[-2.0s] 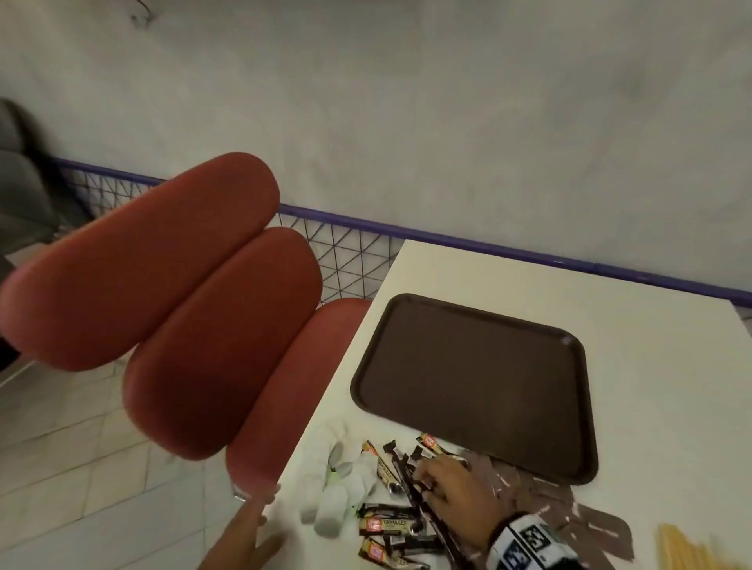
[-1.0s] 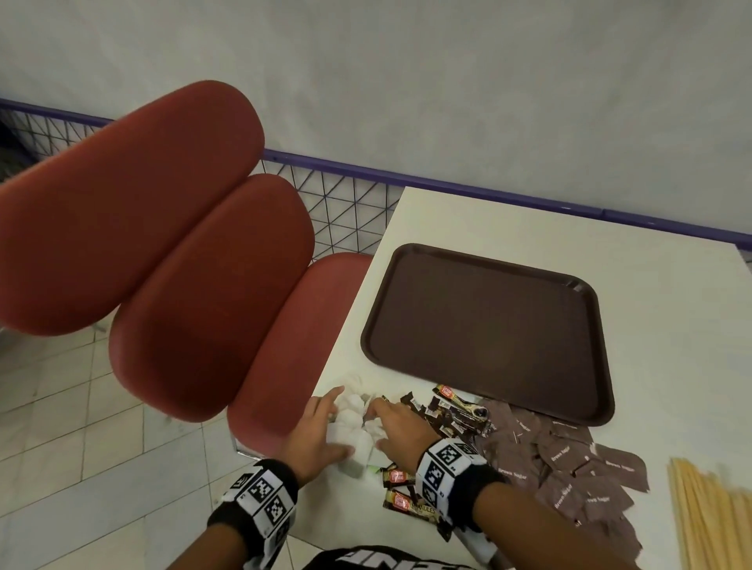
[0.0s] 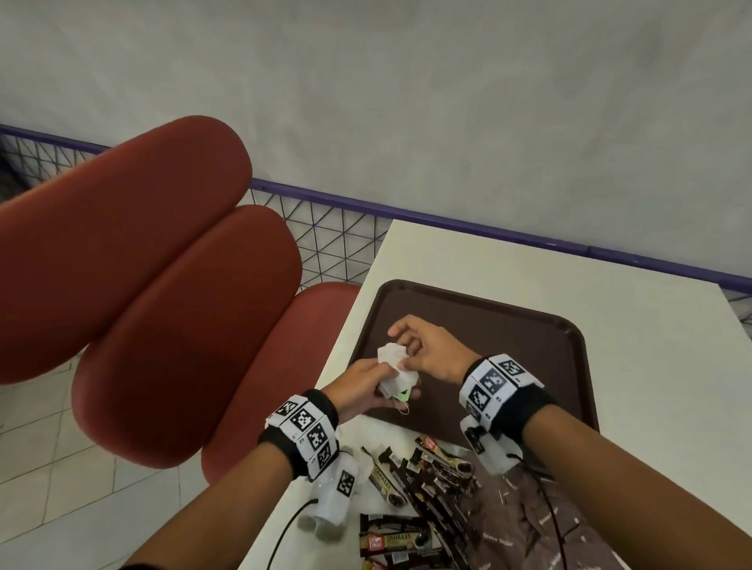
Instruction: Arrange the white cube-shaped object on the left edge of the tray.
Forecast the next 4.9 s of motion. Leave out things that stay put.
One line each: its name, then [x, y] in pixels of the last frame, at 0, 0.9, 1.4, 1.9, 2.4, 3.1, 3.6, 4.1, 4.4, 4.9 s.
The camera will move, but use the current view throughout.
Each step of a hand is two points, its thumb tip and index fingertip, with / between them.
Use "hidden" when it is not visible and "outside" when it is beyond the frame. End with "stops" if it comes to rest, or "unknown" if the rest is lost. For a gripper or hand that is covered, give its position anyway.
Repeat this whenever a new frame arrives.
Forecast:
white tea bag: hidden [389, 308] [400, 292] stops
white tea bag: hidden hidden [346, 318] [345, 317] [350, 322] [392, 301] stops
white tea bag: hidden hidden hidden hidden hidden [327, 322] [339, 316] [352, 317] [365, 312] [385, 305]
left hand: [398, 369]/[415, 366] [377, 317]/[378, 314] [347, 321]/[357, 311] [349, 316]/[349, 304] [357, 319]/[357, 316] [324, 330]/[325, 323] [336, 320]/[337, 319] [348, 318]/[349, 319] [346, 321]/[346, 315] [337, 328]/[337, 320]
right hand: [397, 366]/[389, 338] [399, 311]/[396, 301] [414, 296]/[404, 286] [409, 304]/[401, 286] [378, 330]/[368, 328] [404, 310]/[396, 305] [402, 314]/[399, 300] [376, 332]/[360, 324] [383, 326]/[369, 317] [394, 320]/[388, 312]

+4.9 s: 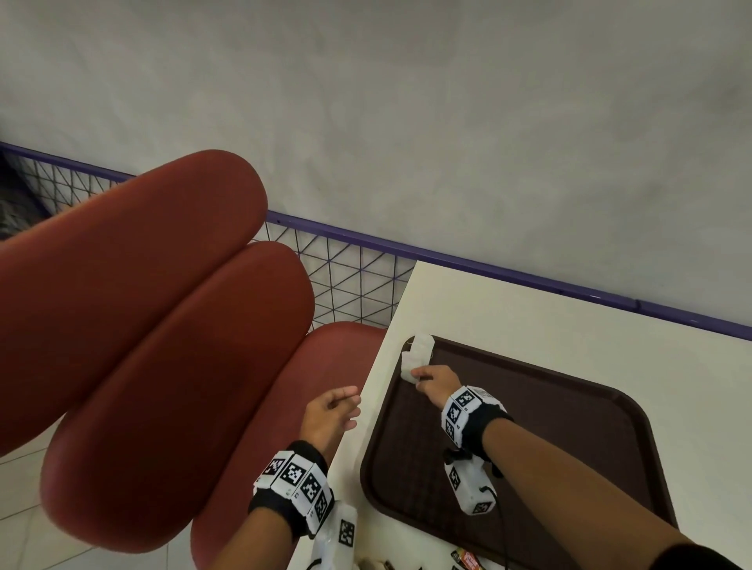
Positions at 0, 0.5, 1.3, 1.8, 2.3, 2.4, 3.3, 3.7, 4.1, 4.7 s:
white tea bag: hidden hidden hidden [381, 555] [388, 529] [385, 526] [388, 475] [403, 444] [419, 380] [410, 380]
white tea bag: hidden hidden hidden hidden [337, 560] [344, 556] [373, 484] [375, 470] [375, 465] [376, 455]
left hand: [357, 400]/[357, 390] [351, 422]/[357, 414] outside/[321, 517] outside/[332, 550] [352, 529]/[341, 509] [352, 509]/[345, 494] [379, 472]/[379, 456] [378, 455]/[375, 441] [375, 453]/[372, 438] [354, 447]/[363, 428]
right hand: [420, 386]/[414, 374] [428, 422]/[418, 399] outside/[364, 558] [374, 548]/[387, 550] [387, 514]/[396, 507] [385, 505]/[393, 510] [390, 470]/[409, 470] [411, 454]/[409, 438] [434, 388]/[418, 376] [422, 393]/[406, 376]

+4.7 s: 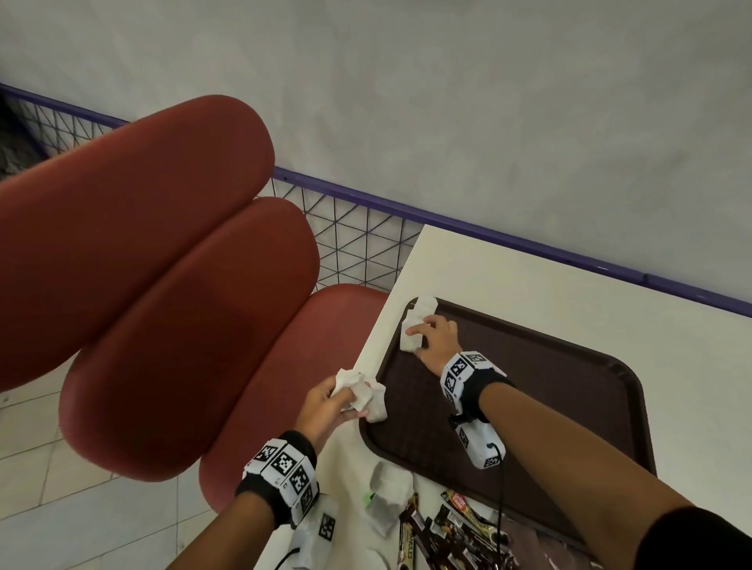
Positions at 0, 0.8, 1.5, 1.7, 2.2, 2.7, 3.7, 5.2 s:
white tea bag: [375, 403] [371, 405] [405, 347] [404, 349] [406, 348] [406, 348] hidden hidden
white tea bag: hidden [346, 381] [347, 380] [354, 378] [370, 387] [404, 366] [407, 350] [407, 350]
white tea bag: hidden hidden hidden hidden hidden hidden [359, 374] [401, 373]
left hand: [354, 395]/[363, 379] [345, 379]/[346, 378] [346, 376]/[348, 372] [353, 377]/[353, 376] [368, 379]/[367, 378] [343, 379]/[348, 366] [360, 379]/[358, 375] [353, 378]/[356, 372]
right hand: [422, 350]/[408, 333] [395, 410]/[376, 398] [421, 354]/[414, 346] [419, 364]/[411, 350] [391, 398]/[374, 386] [413, 376]/[407, 364] [398, 380]/[385, 376] [417, 387]/[403, 366]

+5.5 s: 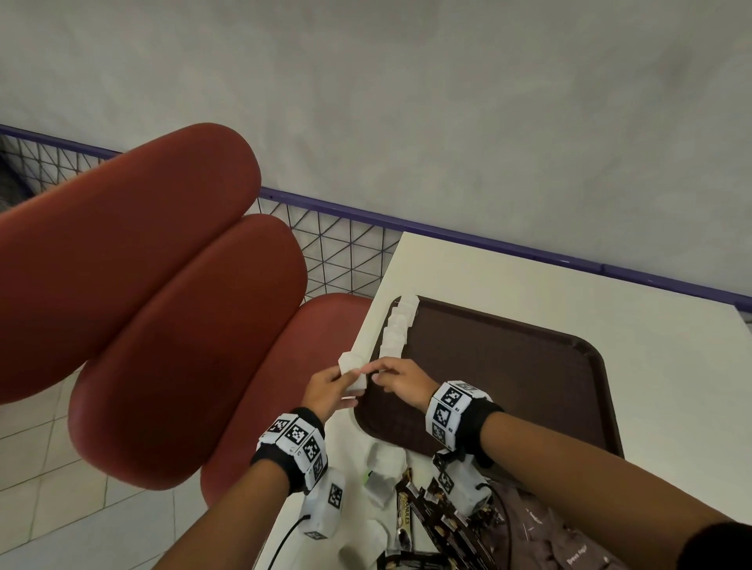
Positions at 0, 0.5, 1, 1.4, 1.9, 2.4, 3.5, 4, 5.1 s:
white tea bag: [353, 370] [378, 368] [383, 371] stops
white tea bag: [363, 544] [363, 544] [363, 544] [363, 544] [362, 553] [369, 545] [372, 435] [366, 409] [375, 389]
white tea bag with green tag: [378, 488] [378, 488] [378, 488] [378, 488] [378, 488] [378, 488] [381, 449] [375, 429] [336, 403]
white tea bag: [387, 458] [387, 458] [387, 458] [387, 458] [384, 461] [373, 472] hidden hidden [324, 422]
left hand: [357, 369]/[361, 369] [364, 380]/[368, 380] [341, 390]/[346, 386] [345, 419]/[354, 415] [369, 536]/[357, 516] [369, 540]/[361, 524] [361, 410]/[372, 416] [371, 423]/[367, 413] [331, 407]/[330, 406]
right hand: [376, 377]/[363, 371] [392, 374]/[382, 363] [396, 382]/[387, 367] [402, 401]/[392, 387] [391, 457]/[409, 449] [387, 473]/[390, 459] [382, 429]/[373, 414] [380, 413]/[392, 402] [400, 393]/[379, 388]

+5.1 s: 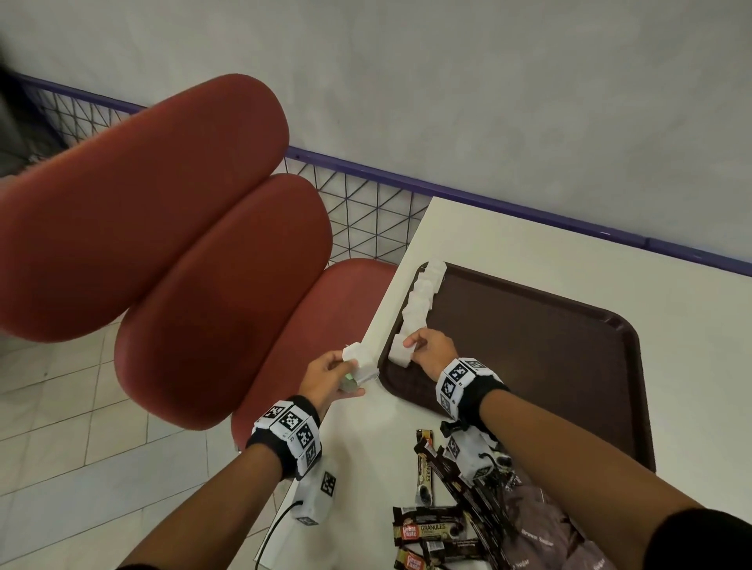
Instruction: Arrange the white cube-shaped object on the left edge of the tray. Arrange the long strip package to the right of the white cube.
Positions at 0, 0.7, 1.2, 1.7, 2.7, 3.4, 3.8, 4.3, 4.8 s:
white tea bag with green tag: [361, 362] [374, 366] [393, 358] [414, 365] [407, 348] stops
white tea bag: [349, 378] [357, 381] [364, 380] [358, 358] [371, 360] [399, 365] stops
bunch of dark coffee stick packets: [455, 476] [455, 476] [455, 476] [455, 476] [455, 476] [455, 476] [455, 476] [464, 479] [445, 456]
left hand: [356, 365]/[356, 364] [370, 360]/[363, 355] [373, 360]/[375, 357] [349, 367]/[356, 344] [368, 357]/[366, 352] [360, 357]/[361, 350] [368, 380]/[374, 372] [425, 465]/[424, 429] [429, 466]/[428, 427]
right hand: [424, 356]/[404, 350] [407, 358]/[396, 353] [411, 369]/[399, 354] [430, 368]/[414, 359] [405, 381]/[395, 371] [418, 371]/[400, 365] [416, 383]/[401, 366] [491, 466]/[487, 435] [447, 481]/[460, 423]

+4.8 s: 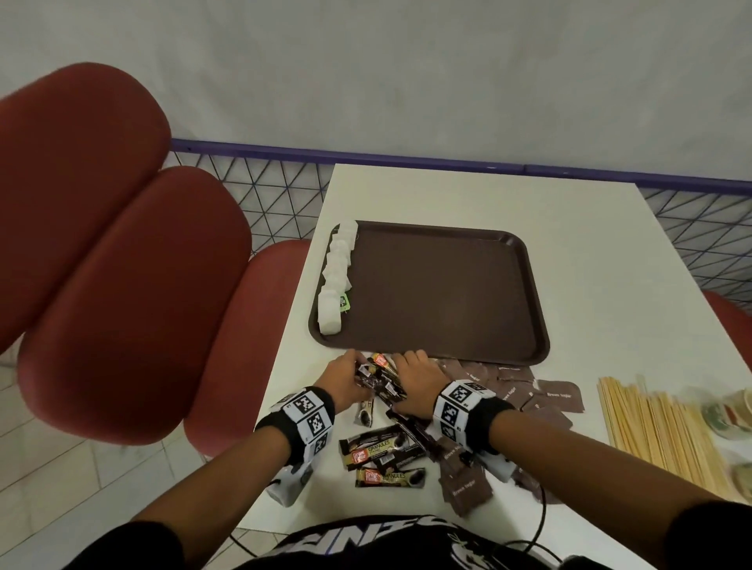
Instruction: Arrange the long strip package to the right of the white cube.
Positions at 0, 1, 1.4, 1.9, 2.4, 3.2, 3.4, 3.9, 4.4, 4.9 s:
bunch of dark coffee stick packets: [382, 381] [370, 356] [394, 282] [402, 300] [370, 307] [357, 304] [361, 311] [388, 333] [362, 332] [292, 299]
gold and red coffee stick packet: hidden hidden hidden hidden hidden [364, 289] [364, 294] [391, 303] [397, 301] [401, 264]
left hand: [371, 395]/[365, 364] [320, 349]/[332, 355] [359, 298]/[385, 321] [390, 334]/[399, 336] [358, 284]/[380, 293] [369, 305]/[378, 300] [372, 310]/[380, 306] [394, 317]/[397, 311] [372, 317]/[374, 318] [307, 288]/[307, 289]
right hand: [389, 402]/[392, 352] [372, 371]/[373, 352] [386, 287]/[389, 269] [397, 302]/[400, 287] [368, 316]/[381, 297] [357, 329]/[368, 295] [361, 335]/[353, 298] [395, 320]/[392, 324] [406, 310]/[408, 308] [413, 271]/[412, 266]

